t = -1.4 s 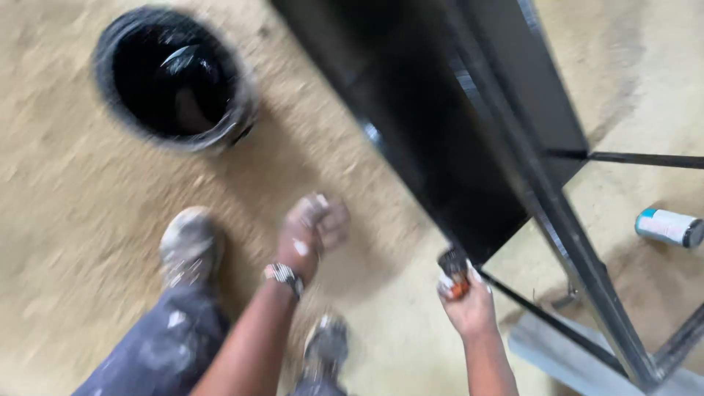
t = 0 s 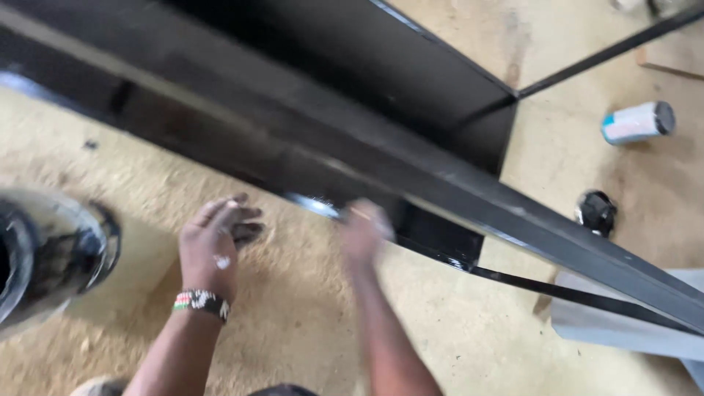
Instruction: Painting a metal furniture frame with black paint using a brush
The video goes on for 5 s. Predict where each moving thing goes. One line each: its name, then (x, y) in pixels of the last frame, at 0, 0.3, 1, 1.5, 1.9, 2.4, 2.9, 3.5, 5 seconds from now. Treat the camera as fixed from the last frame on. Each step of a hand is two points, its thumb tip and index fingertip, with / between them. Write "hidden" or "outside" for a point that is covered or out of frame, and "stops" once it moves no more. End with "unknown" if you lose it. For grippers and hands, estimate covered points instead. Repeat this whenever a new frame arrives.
orange-handled paintbrush: hidden hidden hidden (338, 173) (474, 227) (228, 145) (459, 280) (308, 220) (51, 243)
left hand: (250, 204)/(257, 193) (261, 198)/(263, 190) (277, 203)/(281, 195) (275, 212)/(282, 210) (307, 211)/(313, 208) (217, 217)/(227, 217) (308, 229)/(317, 237) (182, 230)/(193, 232) outside
right hand: (355, 215)/(360, 206) (404, 222)/(405, 218) (381, 202)/(380, 200) (347, 173)/(348, 170) (480, 218)/(483, 218) (234, 142)/(235, 146) (465, 275)/(457, 277) (310, 215)/(312, 207) (44, 229)/(50, 235)

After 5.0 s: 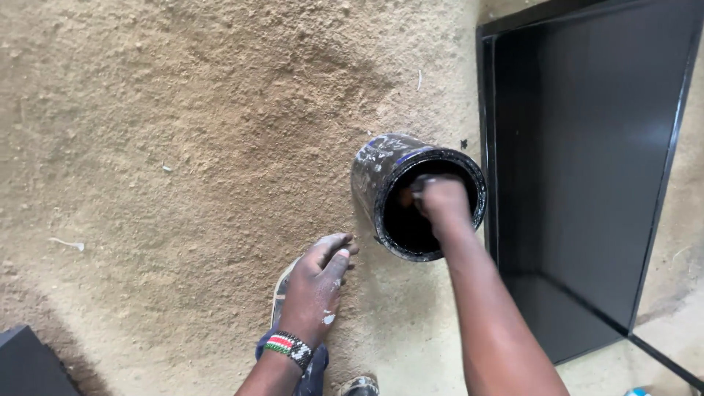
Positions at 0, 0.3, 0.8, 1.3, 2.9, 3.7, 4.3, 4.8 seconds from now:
orange-handled paintbrush: (415, 194) (418, 222) (419, 228) (417, 229) hidden (587, 385) (536, 362) (537, 325)
left hand: (345, 253)/(352, 236) (363, 250)/(364, 226) (362, 253)/(362, 227) (360, 250)/(363, 224) outside outside (651, 332)/(625, 321) (621, 298)/(604, 292)
right hand: (421, 186)/(418, 190) (417, 217)/(422, 207) (417, 215)/(408, 214) (405, 210)/(405, 214) unknown

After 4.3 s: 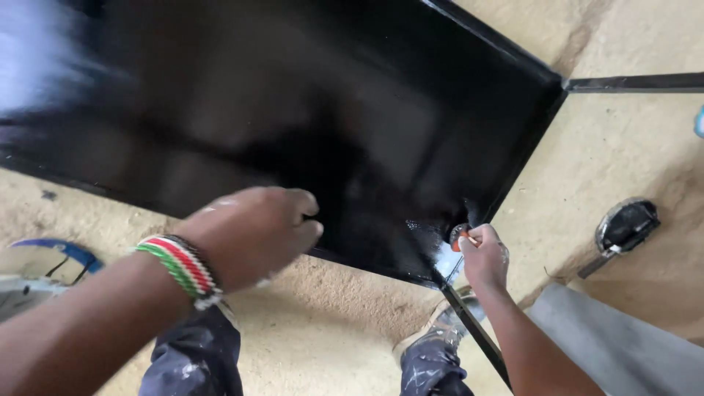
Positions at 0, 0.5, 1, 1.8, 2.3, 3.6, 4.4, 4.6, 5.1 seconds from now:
orange-handled paintbrush: (462, 238) (397, 218) (320, 196) (310, 160) (481, 222) (429, 165) (491, 187) (507, 193) (194, 79)
left hand: (313, 225)/(306, 224) (269, 204)/(265, 207) (229, 181)/(237, 175) (298, 171)/(294, 175) (276, 163)/(281, 163) (314, 187)/(317, 193) (343, 173)/(344, 182) (368, 181)/(372, 185) (198, 192)/(204, 193)
right hand: (456, 237)/(461, 234) (360, 209)/(361, 209) (326, 203)/(330, 199) (322, 167)/(325, 165) (485, 211)/(488, 211) (433, 164)/(438, 167) (435, 148)/(441, 149) (520, 182)/(518, 179) (199, 68)/(206, 76)

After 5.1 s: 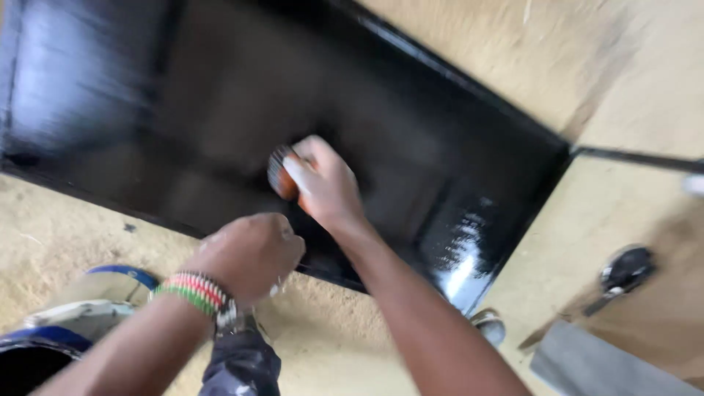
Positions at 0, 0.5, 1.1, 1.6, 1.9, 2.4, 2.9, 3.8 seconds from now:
orange-handled paintbrush: (286, 174) outside outside outside outside (77, 380) (91, 380) outside
left hand: (293, 267)/(295, 266) outside outside outside outside outside outside outside
right hand: (291, 166)/(294, 170) outside outside (109, 324)/(133, 307) (134, 311)/(158, 299) (78, 375)/(70, 373) (86, 360)/(80, 369) outside

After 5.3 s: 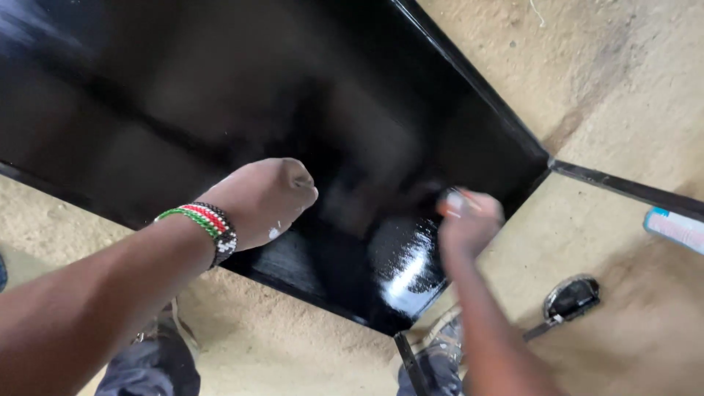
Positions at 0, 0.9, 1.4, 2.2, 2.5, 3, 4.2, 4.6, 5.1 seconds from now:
orange-handled paintbrush: (451, 204) (389, 106) (391, 111) (445, 94) (537, 175) (504, 130) (360, 10) (473, 138) outside
left hand: (309, 195)/(303, 205) (292, 174)/(303, 177) (318, 166)/(321, 177) (363, 166)/(368, 171) (378, 165)/(384, 170) (310, 112)/(319, 117) (133, 15)/(162, 34) (156, 52)/(185, 63) (121, 22)/(158, 38)
right hand: (454, 197)/(458, 197) (380, 108)/(391, 111) (407, 105)/(407, 105) (445, 95)/(451, 96) (547, 174)/(544, 174) (506, 111)/(503, 119) outside (482, 122)/(487, 121) outside

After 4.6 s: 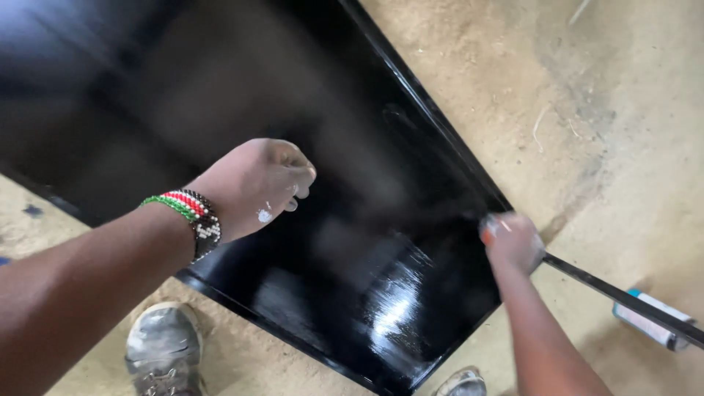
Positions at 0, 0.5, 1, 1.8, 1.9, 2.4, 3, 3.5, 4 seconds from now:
orange-handled paintbrush: (488, 231) (422, 120) (484, 247) (446, 248) (395, 211) (360, 331) outside outside hidden
left hand: (310, 186)/(317, 186) (297, 169)/(306, 171) (304, 170)/(313, 178) (330, 206)/(335, 214) (323, 210)/(330, 211) (211, 375)/outside outside outside outside
right hand: (497, 220)/(501, 219) (428, 103)/(428, 108) (482, 237)/(488, 238) (452, 241)/(453, 245) (404, 200)/(405, 202) (352, 299)/(347, 284) outside outside (48, 288)/(81, 274)

